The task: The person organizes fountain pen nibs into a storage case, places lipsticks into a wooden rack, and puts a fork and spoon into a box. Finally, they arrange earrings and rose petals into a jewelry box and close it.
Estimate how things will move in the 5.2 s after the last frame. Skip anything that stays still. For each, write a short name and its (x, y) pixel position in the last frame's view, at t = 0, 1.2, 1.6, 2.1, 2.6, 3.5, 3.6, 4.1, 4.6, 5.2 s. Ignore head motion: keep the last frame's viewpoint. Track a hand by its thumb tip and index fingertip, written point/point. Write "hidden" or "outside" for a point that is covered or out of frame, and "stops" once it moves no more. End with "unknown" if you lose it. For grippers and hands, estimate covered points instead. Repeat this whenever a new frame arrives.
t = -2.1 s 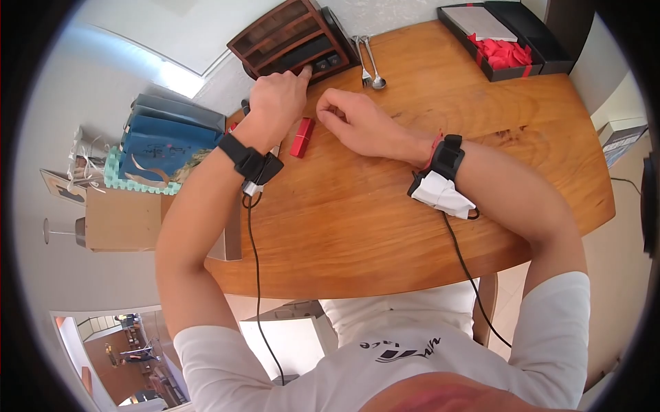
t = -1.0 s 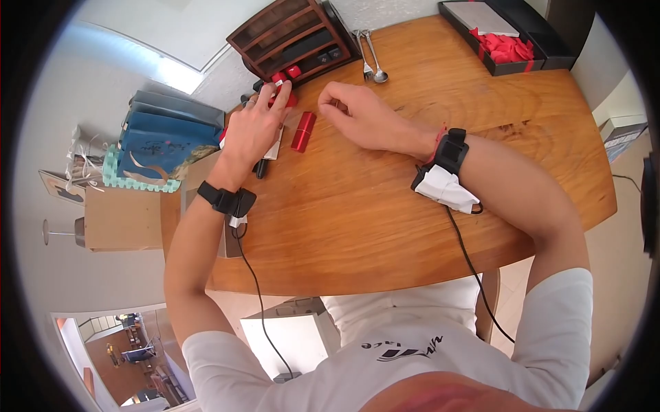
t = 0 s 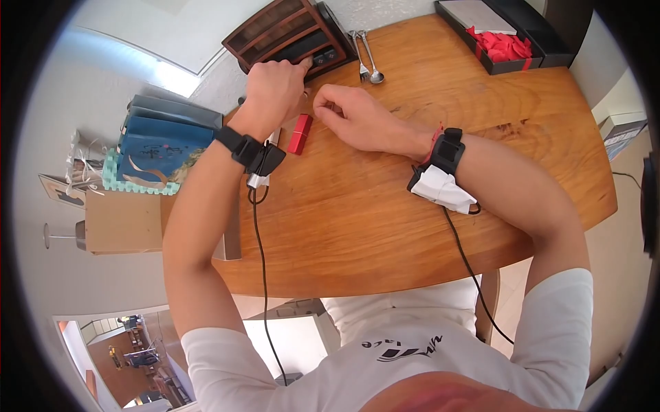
round red lipstick with silver band: hidden (275, 85) (281, 87) (285, 73) (274, 84) stops
left hand: (300, 87)/(305, 62) (260, 108)/(284, 78) (271, 111)/(290, 80) (298, 94)/(290, 72) (218, 114)/(215, 111) (265, 100)/(265, 84) (253, 102)/(253, 83) (243, 152)/(234, 141) (231, 152)/(225, 144) (227, 172)/(215, 162)

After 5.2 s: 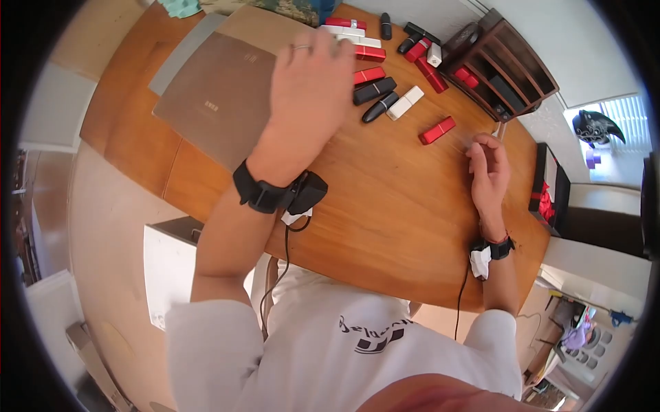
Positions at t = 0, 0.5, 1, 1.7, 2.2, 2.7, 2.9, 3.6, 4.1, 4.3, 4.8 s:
round red lipstick with silver band: (417, 50) (417, 50) (417, 50) (417, 50) (419, 45) (479, 152) (485, 147) (489, 141) (498, 131) (499, 97) (502, 98)
round red lipstick with silver band: (345, 23) (345, 23) (345, 23) (345, 23) (345, 23) (345, 23) (357, 20) (400, 12) (486, 71) (489, 71) (496, 75)
flat gold box: (225, 91) (248, 72) (224, 75) (212, 67) stops
left hand: (339, 76)/(339, 50) (289, 108)/(297, 68) (255, 94)/(243, 62) (388, 34)/(383, 18) (410, 55)/(399, 44) (421, 72)/(428, 66) (356, 26)/(366, 22) (390, 20)/(393, 10) (481, 77)/(487, 52) (481, 77)/(481, 60) (488, 81)/(487, 65)
right hand: (475, 147)/(475, 139) (472, 148)/(474, 141) (472, 150)/(472, 143) (472, 147)/(470, 144) (472, 148)/(472, 143) (468, 160)/(483, 141) (479, 149)/(488, 142) (487, 147)/(492, 137) (496, 129)/(497, 128) (500, 99)/(508, 104) (502, 95)/(516, 100)

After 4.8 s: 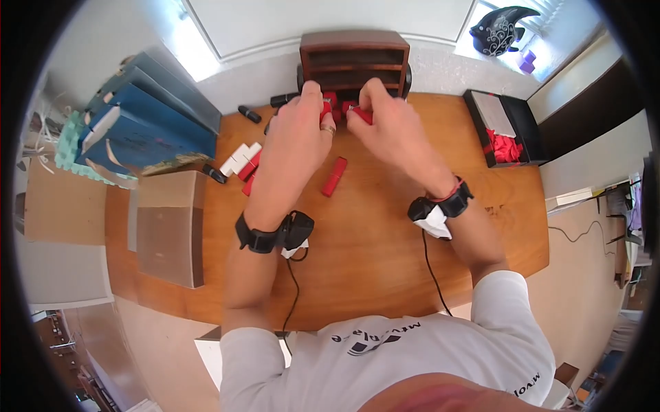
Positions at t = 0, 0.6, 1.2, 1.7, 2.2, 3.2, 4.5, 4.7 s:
round red lipstick with silver band: (327, 106) (352, 122) (348, 113) stops
square white lipstick: (296, 176) (296, 176) (296, 176) (296, 176) (301, 173) (321, 179) stops
black bullet-shaped lipstick: (279, 192) (279, 192) (279, 192) (279, 192) (290, 182) hidden (309, 190) (309, 190)
left hand: (329, 115)/(314, 106) (352, 130)/(341, 121) (332, 127)/(320, 123) (292, 139)/(277, 138) (302, 187)/(283, 187) (317, 189)/(304, 186) (301, 177)/(293, 159) (302, 176)/(293, 158)
right hand: (352, 112)/(370, 102) (365, 125)/(378, 113) (379, 123)/(379, 118) (404, 105)/(408, 107) (331, 200)/(343, 164) (338, 202)/(339, 160) (373, 122)/(380, 115) (366, 122)/(375, 116)

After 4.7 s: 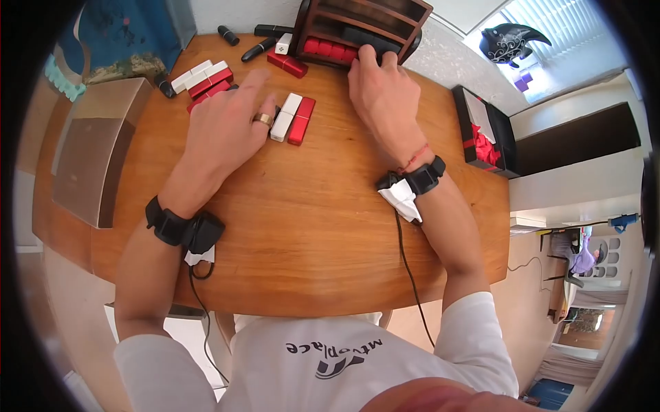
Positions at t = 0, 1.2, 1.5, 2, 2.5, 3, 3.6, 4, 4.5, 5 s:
pair of square black lipsticks: hidden (369, 64) (368, 64) (371, 62) (388, 64) outside outside outside stops
square red lipstick: (301, 122) (301, 122) (301, 122) (301, 122) (301, 122) (301, 122) (301, 122) (301, 122) (302, 119) (328, 137)
black bullet-shaped lipstick: (273, 115) (273, 115) (273, 115) (273, 115) (273, 115) (273, 115) (273, 115) (273, 115) (266, 128) (276, 125)
left hand: (268, 98)/(265, 75) (257, 90)/(248, 78) (256, 90)/(248, 78) (251, 93)/(246, 83) (250, 96)/(248, 88) (245, 93)/(244, 85) (214, 78)/(212, 71) (195, 85)/(185, 85) (267, 140)/(271, 102) (314, 81)/(286, 33)
right hand: (360, 65)/(373, 62) (360, 64)/(384, 62) (359, 61)/(385, 61) (360, 59)/(385, 53) (374, 72)/(410, 75) outside/(384, 3) outside (304, 73)/(319, 68) (293, 147)/(309, 79) (334, 164)/(342, 108)

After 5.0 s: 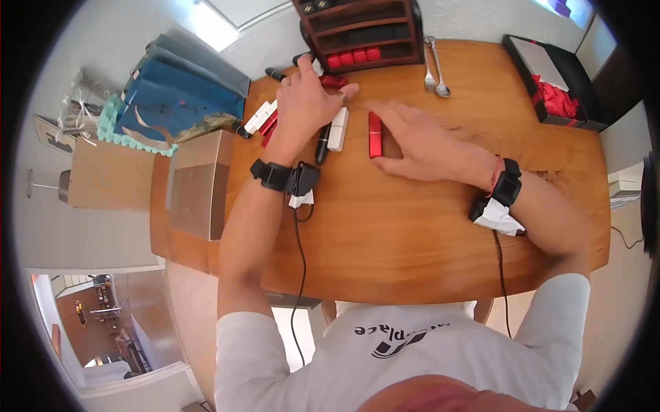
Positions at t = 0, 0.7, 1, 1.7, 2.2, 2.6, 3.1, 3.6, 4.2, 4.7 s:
square red lipstick: (375, 135) (390, 142) (390, 143) (397, 146) (397, 144) (401, 137) (401, 138) (401, 138) (397, 179) (386, 203)
square red lipstick: (332, 81) (378, 148) (378, 147) (385, 150) (384, 146) (388, 140) (388, 141) (390, 142) (384, 184) (375, 212)
square red lipstick: (269, 123) (269, 123) (271, 120) (275, 115) (282, 110) (366, 146) (370, 145) (377, 146) (370, 190) (363, 220)
left hand: (352, 89)/(309, 60) (367, 159)/(352, 100) (279, 109)/(270, 92) (271, 124)/(262, 123) (284, 124)/(279, 136) (369, 147)/(358, 171) (364, 147)/(361, 145) (369, 153)/(372, 140) (256, 115)/(254, 121) (283, 109)/(277, 105)
right hand: (383, 159)/(373, 107) (403, 170)/(379, 110) (390, 175)/(368, 115) (392, 174)/(377, 124) (392, 174)/(377, 125) (393, 163)/(381, 110) (394, 166)/(382, 113) (386, 169)/(368, 116) (385, 207)/(354, 163) (374, 231)/(341, 183)

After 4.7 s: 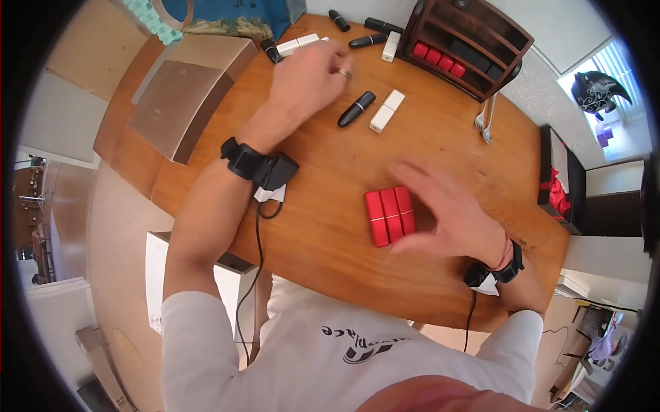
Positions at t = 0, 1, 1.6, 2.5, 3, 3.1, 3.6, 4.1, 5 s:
square white lipstick: (387, 111) (426, 136) (432, 145) (465, 147) (461, 146) (466, 141) (497, 59) (503, 55) (517, 48)
square white lipstick: (391, 46) (415, 127) (424, 143) (461, 147) (459, 145) (464, 140) (494, 53) (496, 67) (517, 42)
square white lipstick: (319, 51) (319, 51) (320, 48) (439, 137) (430, 134) (434, 128) (455, 63) (449, 115) (434, 80)
square white lipstick: (297, 44) (297, 44) (313, 40) (449, 145) (451, 142) (459, 137) (505, 65) (429, 131) (429, 131)
left hand: (348, 60)/(339, 51) (404, 151)/(387, 139) (314, 56)/(299, 49) (439, 143)/(415, 110) (418, 155)/(442, 118) (419, 149)/(439, 111) (459, 41)/(465, 28) (423, 73)/(429, 56) (424, 104)/(433, 92)
right hand: (395, 238)/(392, 176) (421, 162)/(427, 110) (414, 169)/(417, 119) (450, 169)/(454, 116) (444, 160)/(448, 116) (447, 156)/(452, 112) (468, 64)/(484, 41) (461, 61)/(479, 54) (485, 83)/(491, 78)

